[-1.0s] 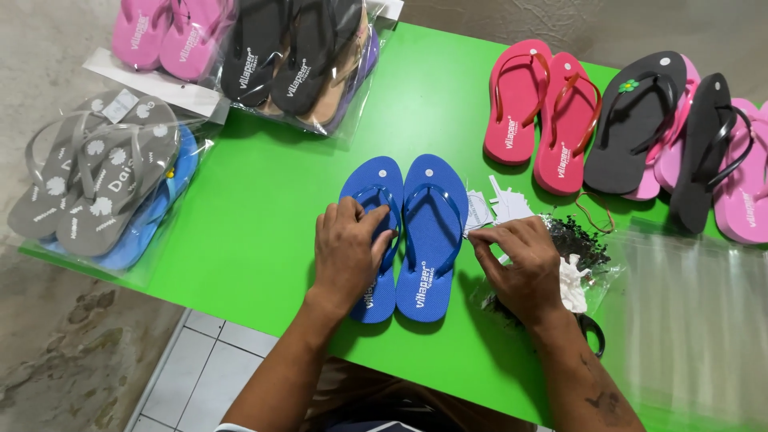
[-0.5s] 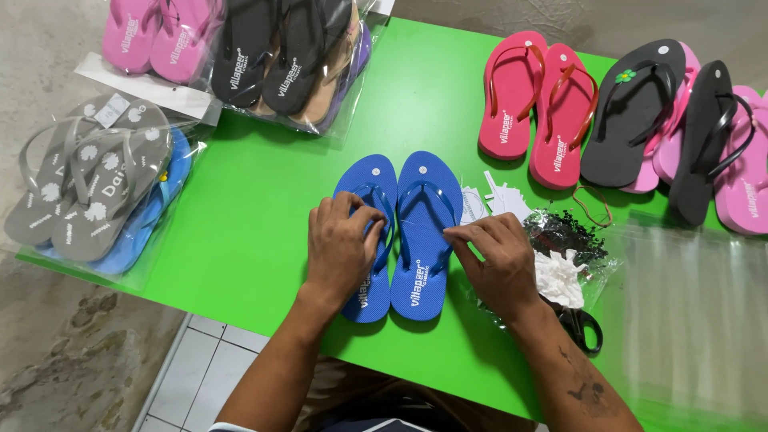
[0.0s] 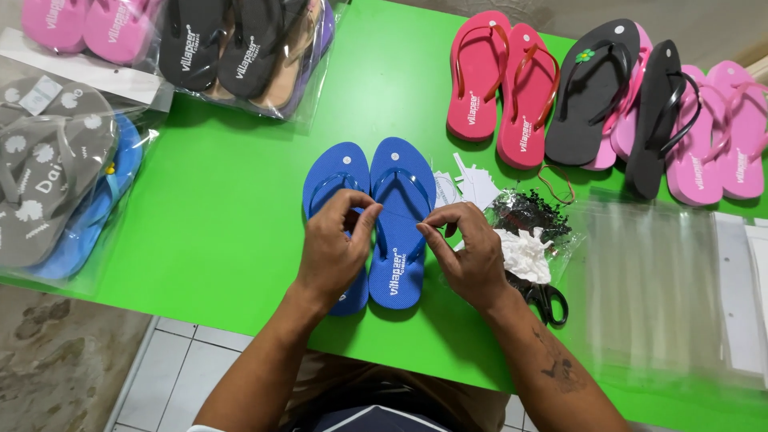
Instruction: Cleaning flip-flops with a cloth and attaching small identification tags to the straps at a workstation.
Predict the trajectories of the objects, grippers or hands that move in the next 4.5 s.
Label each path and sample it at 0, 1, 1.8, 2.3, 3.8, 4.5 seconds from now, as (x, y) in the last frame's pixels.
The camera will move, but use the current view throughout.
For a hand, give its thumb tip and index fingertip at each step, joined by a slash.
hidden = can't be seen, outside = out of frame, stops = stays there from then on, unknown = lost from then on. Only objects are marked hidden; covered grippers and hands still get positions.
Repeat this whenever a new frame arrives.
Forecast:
thin black tag string fastener: (401, 221) (391, 230) (381, 217) (384, 216) stops
left hand: (377, 205)/(375, 209) (340, 195)/(339, 205) (374, 202)/(378, 194) (380, 208)/(379, 195) (383, 211)/(388, 203) (382, 208)/(387, 205)
right hand: (422, 224)/(427, 223) (413, 227)/(415, 226) (390, 219)/(395, 215) (390, 215)/(390, 210) stops

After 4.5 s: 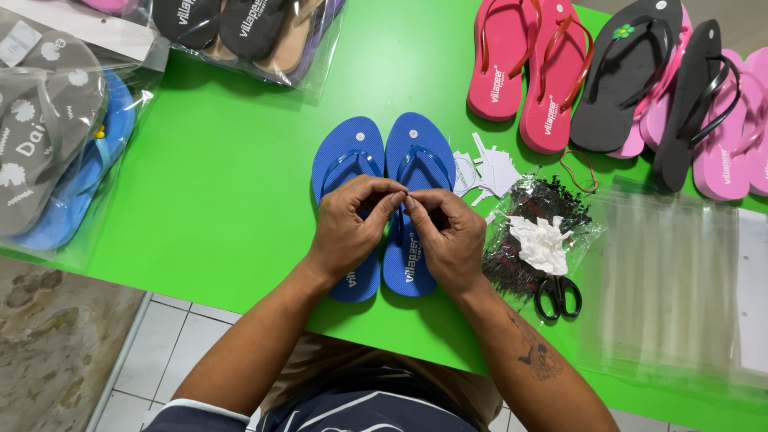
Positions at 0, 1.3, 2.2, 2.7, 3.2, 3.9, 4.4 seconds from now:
thin black tag string fastener: (404, 198) (405, 199) (400, 201) (400, 201) (401, 197) (384, 183) (377, 189)
left hand: (398, 189)/(403, 186) (400, 191)/(406, 186) (393, 187)/(397, 192) (394, 184)/(397, 192) (397, 184)/(400, 191) (368, 173)/(380, 168) (399, 196)/(387, 164)
right hand: (412, 196)/(407, 194) (411, 196)/(408, 195) (407, 199)/(406, 194) (408, 197)/(406, 198) (406, 194)/(405, 193) (456, 207)/(448, 202) (436, 313)/(438, 307)

